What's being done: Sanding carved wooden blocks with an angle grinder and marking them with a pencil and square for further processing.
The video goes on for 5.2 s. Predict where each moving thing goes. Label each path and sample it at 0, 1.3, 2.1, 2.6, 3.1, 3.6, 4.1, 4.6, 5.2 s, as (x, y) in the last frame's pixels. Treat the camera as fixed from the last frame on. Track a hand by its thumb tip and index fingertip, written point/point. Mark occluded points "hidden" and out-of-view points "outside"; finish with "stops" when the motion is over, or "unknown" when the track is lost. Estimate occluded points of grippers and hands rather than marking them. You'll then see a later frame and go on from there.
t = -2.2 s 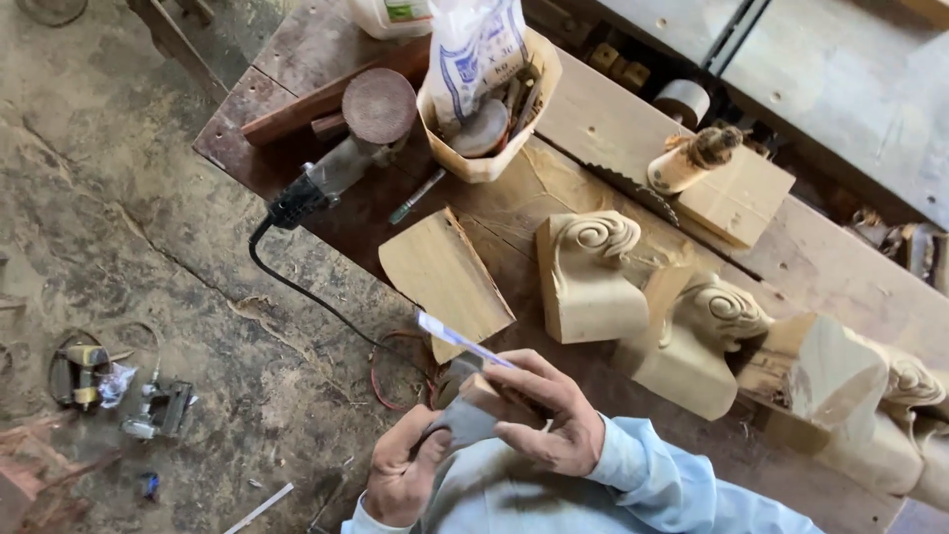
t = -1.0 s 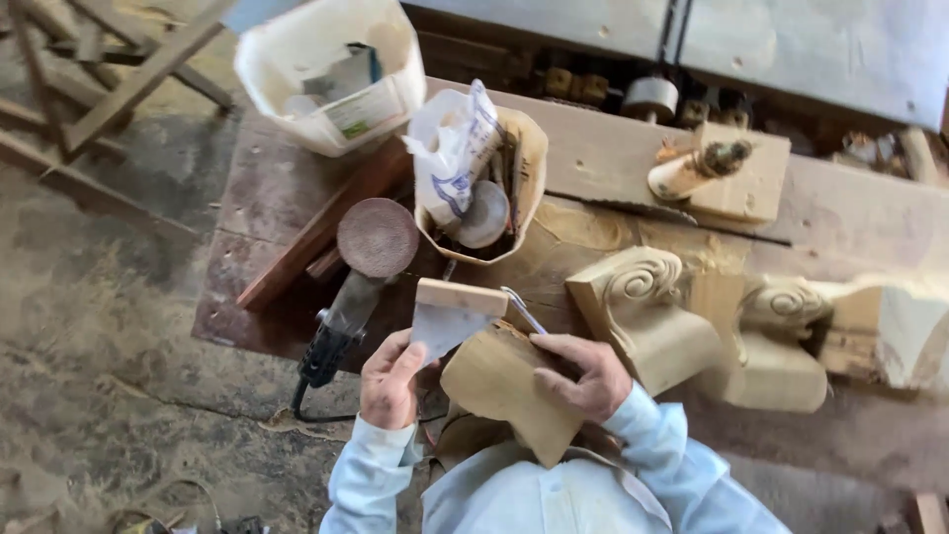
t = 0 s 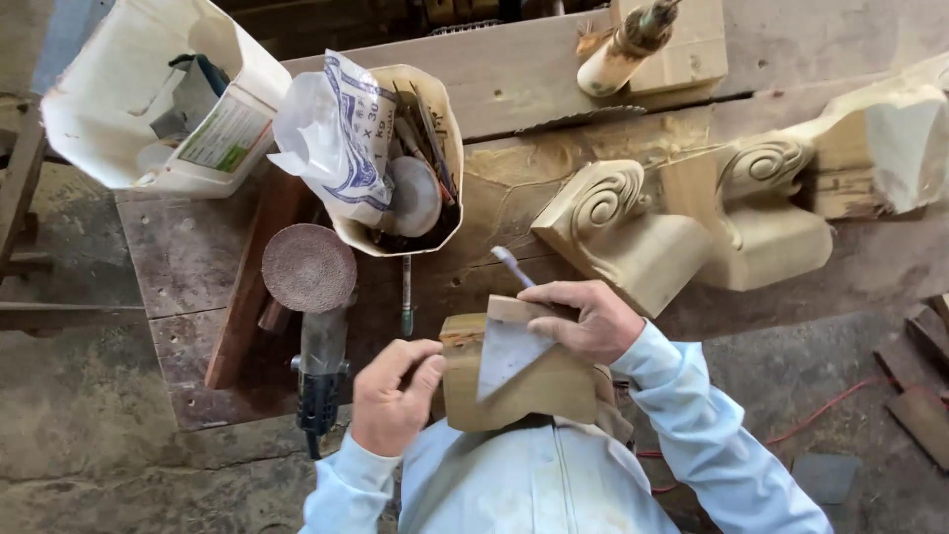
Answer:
carved pale wooden block with bark edge: (526, 380) (534, 371) (519, 370) (517, 375) (507, 365) (501, 360) (508, 364) (511, 364) (501, 362)
triangular metal square with wooden stock: (513, 338) (477, 343) (498, 346) (492, 347) (486, 354) stops
blue and white pen: (515, 268) (492, 244) (486, 273) stops
left hand: (438, 360)/(439, 351) (449, 335)/(449, 310) (436, 345)/(421, 299) (468, 362)/(452, 308) (463, 382)/(438, 323) (458, 384)/(437, 327) (459, 382)/(438, 327) (458, 384)/(425, 322) (464, 404)/(436, 339)
right hand: (531, 328)/(519, 296) (517, 296)/(502, 275) (541, 331)/(529, 306) (527, 342)/(528, 311) (511, 347)/(500, 311) (499, 345)/(492, 313) (518, 374)/(519, 292) (511, 359)/(528, 293) (489, 372)/(492, 309)

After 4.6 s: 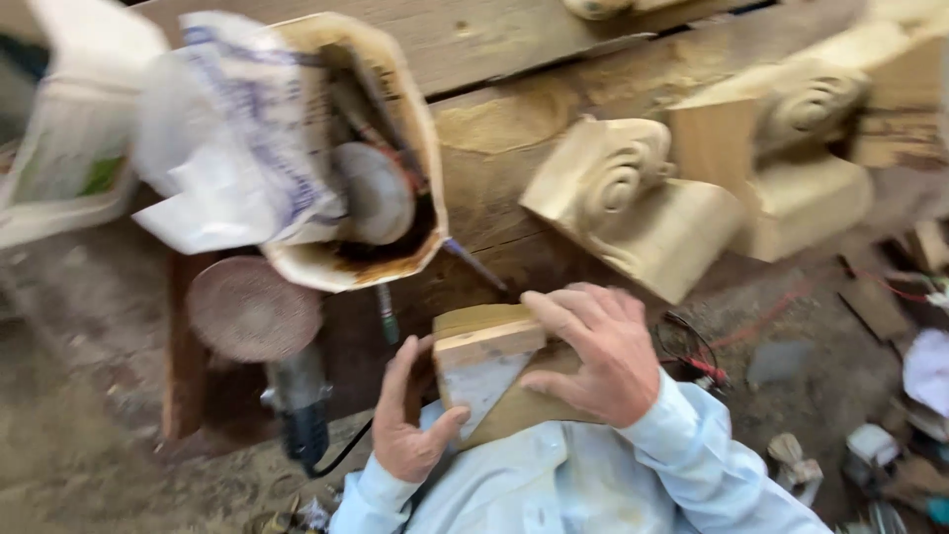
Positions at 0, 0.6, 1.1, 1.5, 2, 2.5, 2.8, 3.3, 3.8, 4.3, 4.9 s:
left hand: (461, 411)/(411, 341) (470, 432)/(427, 358) (471, 436)/(428, 359) (471, 446)/(431, 373) (475, 448)/(433, 375) (476, 447)/(434, 376) (477, 442)/(437, 372) (474, 435)/(430, 367) (470, 442)/(425, 365) (468, 438)/(428, 362) (475, 445)/(428, 361)
right hand: (521, 385)/(530, 298) (494, 395)/(490, 322) (494, 399)/(488, 323) (496, 392)/(489, 321) (509, 352)/(489, 322) (508, 354)/(491, 321) (499, 376)/(506, 300) (509, 393)/(527, 308) (505, 383)/(526, 321) (509, 387)/(528, 306) (482, 396)/(483, 327)

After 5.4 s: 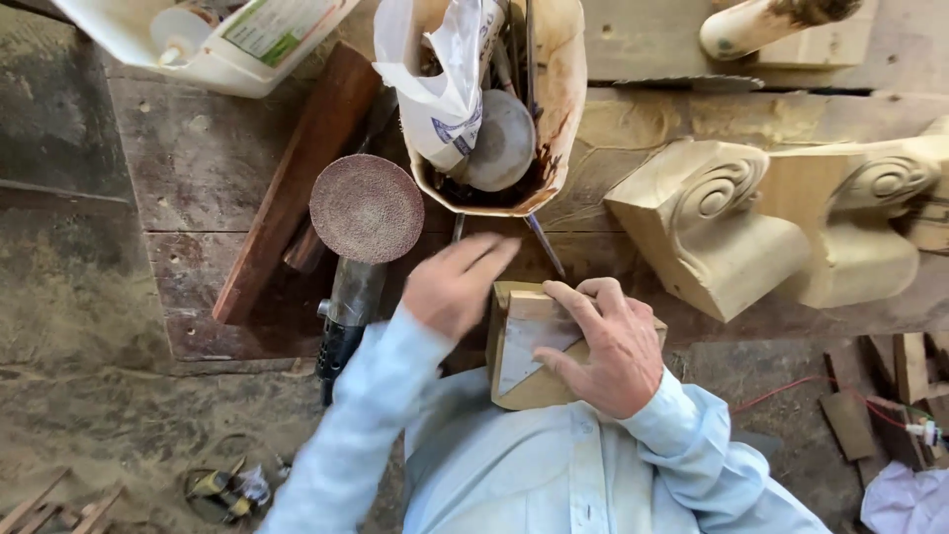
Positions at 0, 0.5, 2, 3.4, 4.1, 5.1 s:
blue and white pen: (546, 246) hidden (484, 426) (473, 394) (474, 408) (470, 420)
left hand: (500, 259)/(515, 243) (476, 245)/(486, 230) (505, 414)/(510, 396) (513, 388)/(511, 370) (481, 391)/(495, 400) (490, 400)/(496, 397)

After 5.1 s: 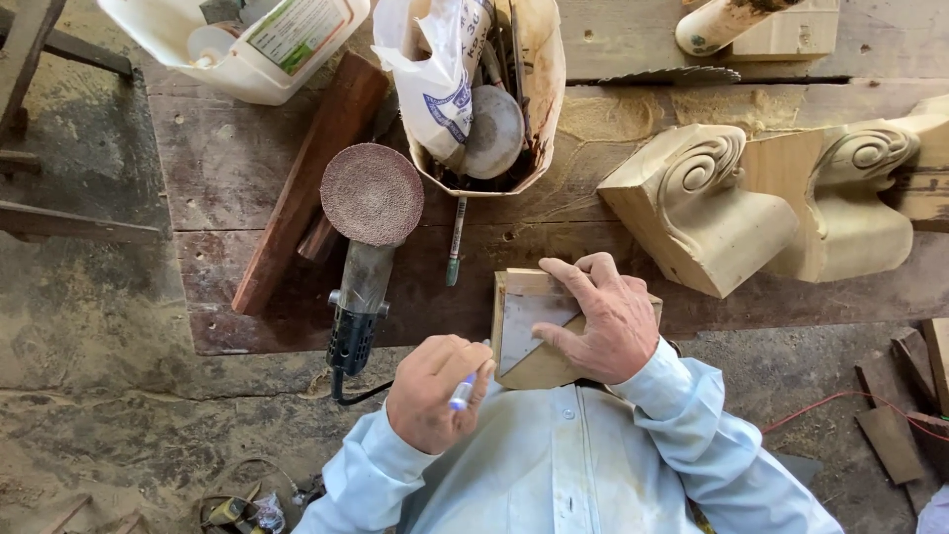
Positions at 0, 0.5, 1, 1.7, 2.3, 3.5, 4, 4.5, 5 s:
carved pale wooden block with bark edge: (566, 331) (567, 331) (568, 331) (572, 332) (577, 280) (564, 299) stops
triangular metal square with wooden stock: (532, 313) (534, 312) (535, 311) (698, 323) (718, 360) (614, 363) stops
blue and white pen: (467, 384) (470, 377) (467, 383) (441, 302) (448, 287) (443, 333) (425, 336) (447, 337) (453, 342)
left hand: (485, 364)/(491, 363) (484, 353)/(490, 344) (489, 361)/(499, 356) (458, 305)/(472, 299) (469, 275)/(493, 253) (466, 323)/(473, 308) (447, 311)/(452, 294) (473, 327)/(481, 314) (480, 324)/(485, 313)
right hand: (536, 332)/(546, 262) (538, 333)/(546, 263) (538, 335)/(547, 263) (718, 320)/(677, 318) (725, 342)/(682, 334) (631, 360)/(616, 361) (631, 360)/(619, 362) (624, 366)/(610, 358) (623, 365)/(608, 358)

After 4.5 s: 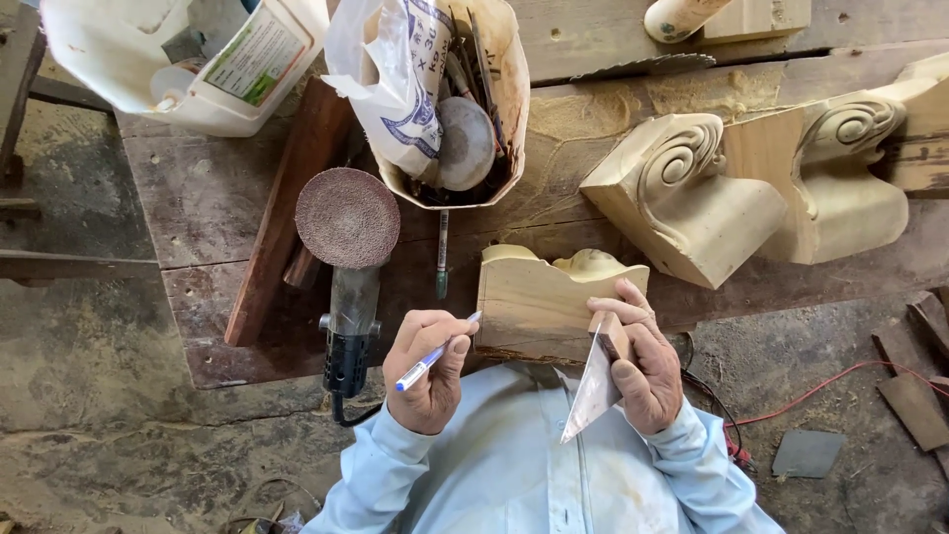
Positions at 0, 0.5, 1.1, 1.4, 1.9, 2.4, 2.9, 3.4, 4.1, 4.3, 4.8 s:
carved pale wooden block with bark edge: (552, 306) (554, 307) (553, 307) (553, 305) (546, 308) (512, 308) (547, 304) (575, 315) (545, 303) (550, 298) (486, 309)
triangular metal square with wooden stock: (598, 371) (599, 371) (596, 371) (595, 371) (613, 370) (513, 411) (233, 310) (195, 266) (201, 261) stops
blue and white pen: (436, 353) (442, 358) (439, 355) (439, 354) (403, 359) (463, 418) (181, 385) (181, 297) (440, 304) (446, 305) (355, 290)
left hand: (461, 341)/(468, 326) (468, 337)/(472, 326) (461, 341)/(472, 329) (460, 338)/(471, 329) (412, 336)/(424, 323) (474, 442)/(497, 423) (234, 373)/(244, 388) (221, 290)/(195, 309) (476, 309)/(441, 309) (478, 307)/(451, 326) (377, 288)/(384, 295)
right hand: (618, 367)/(605, 359) (616, 367)/(604, 358) (621, 361)/(614, 364) (620, 362)/(613, 362) (628, 359)/(602, 339) (531, 403)/(542, 370) (555, 381)/(566, 257) (588, 364)/(625, 275) (634, 359)/(622, 279) (645, 366)/(612, 275) (599, 341)/(588, 290)

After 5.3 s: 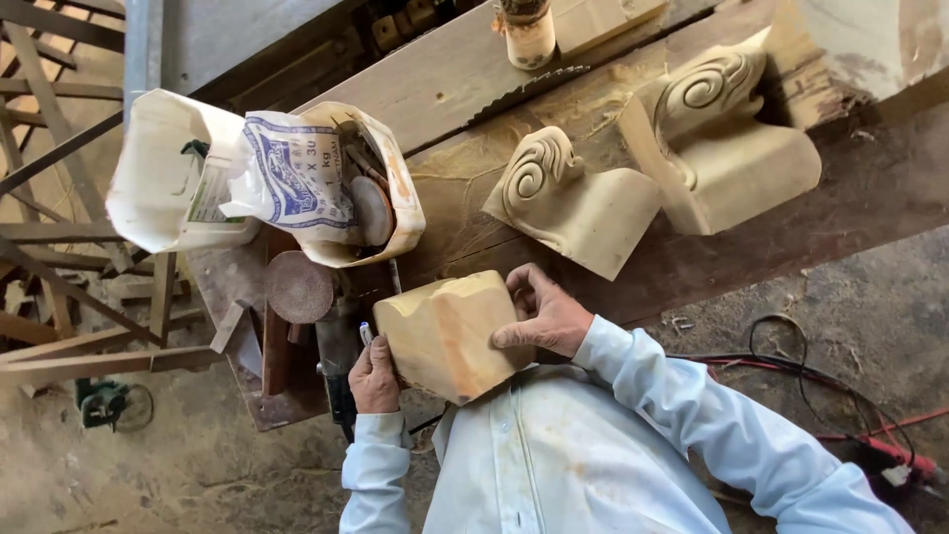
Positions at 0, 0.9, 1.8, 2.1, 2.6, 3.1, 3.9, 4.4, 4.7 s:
carved pale wooden block with bark edge: (452, 335) (458, 324) (469, 323) (475, 325) (452, 329) (460, 319) (359, 323) outside (393, 32)
blue and white pen: (366, 335) (375, 336) (391, 321) (399, 318) (400, 315) (397, 314) stops
left hand: (384, 334)/(393, 340) (405, 347)/(396, 326) (417, 333)/(412, 312) (415, 324)/(414, 329) (398, 330)/(399, 312) (388, 332)/(369, 301) (292, 378)/(284, 359) unknown
right hand: (494, 338)/(506, 285) (504, 354)/(518, 257) (508, 334)/(546, 269) (520, 320)/(557, 272) (471, 382)/(475, 291) (481, 368)/(425, 285) (383, 369)/(367, 234) (322, 26)/outside (408, 96)/(345, 4)

